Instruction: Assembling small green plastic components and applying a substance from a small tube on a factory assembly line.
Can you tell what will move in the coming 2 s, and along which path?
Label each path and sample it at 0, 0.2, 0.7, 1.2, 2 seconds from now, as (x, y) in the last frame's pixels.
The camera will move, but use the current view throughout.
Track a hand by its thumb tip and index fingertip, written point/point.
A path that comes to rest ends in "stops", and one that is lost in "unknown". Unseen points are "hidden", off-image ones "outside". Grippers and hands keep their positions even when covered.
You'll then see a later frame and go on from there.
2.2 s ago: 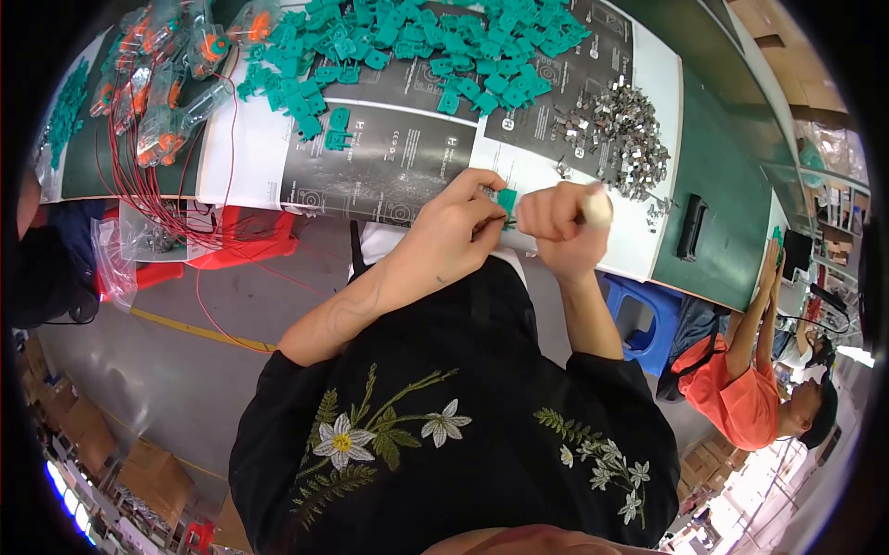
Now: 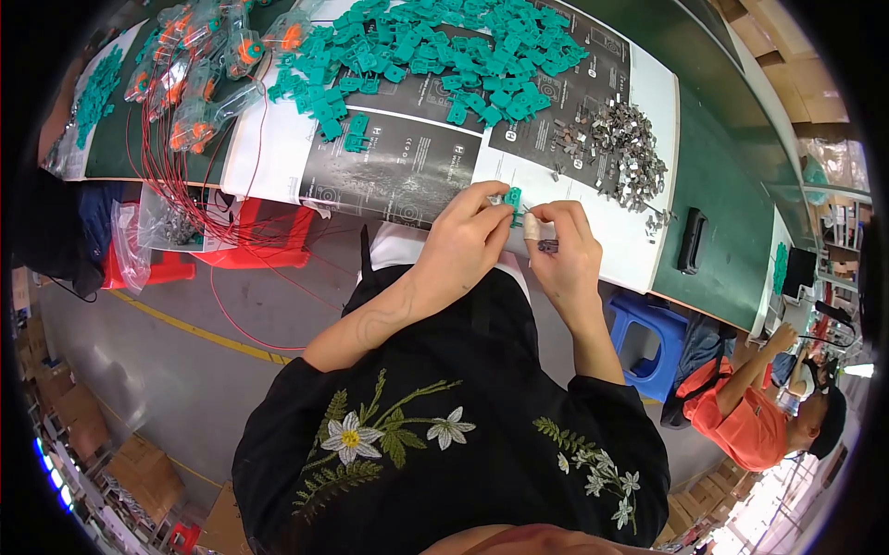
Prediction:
right hand: (530, 225)/(540, 216) (526, 230)/(532, 218) (539, 236)/(529, 213) stops

